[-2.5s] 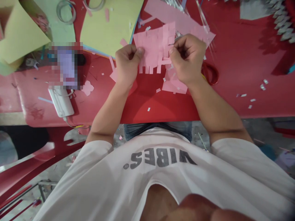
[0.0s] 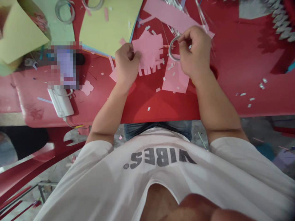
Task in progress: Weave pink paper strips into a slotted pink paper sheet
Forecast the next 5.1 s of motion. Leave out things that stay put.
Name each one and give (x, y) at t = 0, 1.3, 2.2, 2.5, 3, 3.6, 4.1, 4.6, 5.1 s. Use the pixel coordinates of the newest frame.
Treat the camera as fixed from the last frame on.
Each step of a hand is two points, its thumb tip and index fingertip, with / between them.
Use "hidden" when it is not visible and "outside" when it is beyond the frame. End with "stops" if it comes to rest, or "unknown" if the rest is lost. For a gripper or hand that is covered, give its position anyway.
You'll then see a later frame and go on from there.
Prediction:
pink woven paper sheet: (148, 52) (147, 46) stops
white tape roll: (177, 48) (159, 50) (176, 44) (178, 43) (172, 50) (195, 44) (198, 50) stops
left hand: (143, 49)/(139, 55) (160, 64)/(157, 42) (161, 68)/(158, 40) (161, 67)/(165, 55) (150, 52)/(152, 60) (147, 50)/(148, 52) (165, 75)/(171, 51) stops
right hand: (181, 40)/(179, 41) (159, 77)/(160, 71) (162, 63)/(162, 65) (163, 62)/(164, 64) (160, 67)/(162, 71) (177, 44)/(185, 47) (169, 60)/(169, 58) (169, 61)/(170, 64) (169, 61)/(170, 64)

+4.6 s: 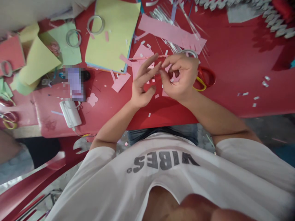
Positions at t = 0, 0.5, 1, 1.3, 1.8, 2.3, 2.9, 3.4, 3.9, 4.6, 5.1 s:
left hand: (158, 86)/(162, 66) (159, 86)/(162, 65) (157, 86)/(162, 66) (159, 90)/(162, 66) (161, 91)/(163, 65) (160, 93)/(162, 63) (142, 74)/(150, 53) (144, 77)/(154, 57) (159, 94)/(161, 59) (153, 91)/(159, 56) (153, 96)/(164, 60)
right hand: (162, 71)/(164, 73) (162, 71)/(165, 74) (163, 72)/(170, 74) (164, 71)/(173, 75) (164, 72)/(173, 75) (163, 74)/(172, 77) (154, 85)/(157, 86) (156, 79)/(153, 77) (163, 68)/(161, 67) (161, 70)/(160, 65) (163, 69)/(161, 67)

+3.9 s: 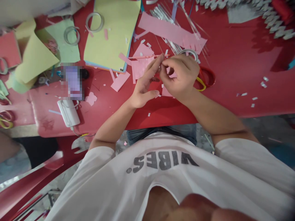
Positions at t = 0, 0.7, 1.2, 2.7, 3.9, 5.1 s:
pink woven paper sheet: (142, 60) (142, 60) (142, 60) (142, 60) (149, 61) (144, 59)
left hand: (159, 94)/(162, 58) (153, 90)/(159, 55) (153, 95)/(164, 59) (153, 83)/(161, 62) (157, 74)/(154, 64) (145, 68)/(142, 56)
right hand: (164, 67)/(162, 66) (161, 69)/(160, 64) (163, 68)/(161, 66) (161, 67)/(158, 65) (159, 61)/(165, 49) (162, 62)/(169, 50)

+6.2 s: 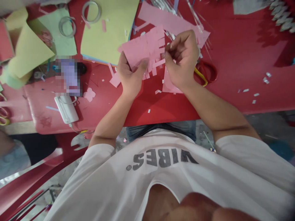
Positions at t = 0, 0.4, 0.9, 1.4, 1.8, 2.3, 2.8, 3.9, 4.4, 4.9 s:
pink woven paper sheet: (145, 52) (145, 52) (145, 51) (145, 51) (144, 50) (140, 48) (139, 53) (140, 54) (141, 55) (142, 56)
right hand: (162, 52)/(172, 49) (163, 52)/(174, 50) (163, 53)/(174, 52) (163, 55)/(174, 53) (163, 54)/(171, 51) (157, 63)/(169, 47) (155, 64)/(165, 49) (153, 65)/(165, 48) (154, 69)/(165, 50) (153, 70)/(165, 50)

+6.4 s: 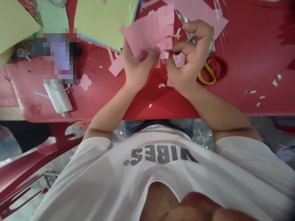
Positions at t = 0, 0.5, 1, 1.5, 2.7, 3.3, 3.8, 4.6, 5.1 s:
left hand: (157, 48)/(145, 32) (156, 52)/(144, 35) (158, 52)/(144, 34) (155, 50)/(143, 32) (151, 48)/(145, 41) (151, 50)/(141, 30) (156, 51)/(143, 31) (155, 52)/(141, 29) (157, 49)/(142, 28)
right hand: (168, 55)/(183, 31) (171, 53)/(187, 28) (169, 55)/(189, 26) (170, 54)/(191, 30) (166, 56)/(178, 42) (166, 57)/(174, 51) (165, 61)/(167, 57) (164, 61)/(166, 63) (161, 62)/(167, 65)

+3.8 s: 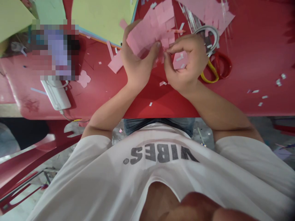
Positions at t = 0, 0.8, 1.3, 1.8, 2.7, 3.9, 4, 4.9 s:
pink woven paper sheet: (152, 29) (152, 29) (149, 29) (149, 29) (148, 28) (152, 30) (153, 30) (153, 51)
left hand: (159, 46)/(145, 23) (157, 48)/(143, 22) (160, 45)/(144, 21) (159, 44)/(145, 21) (158, 49)/(141, 21) (157, 48)/(140, 37) (157, 47)/(140, 36) (162, 68)/(162, 42)
right hand: (167, 57)/(170, 53) (167, 57)/(169, 59) (164, 58)/(169, 62) (169, 59)/(173, 46) (168, 49)/(168, 49) (165, 50)/(172, 49) (165, 49)/(173, 50) (169, 53)/(168, 52)

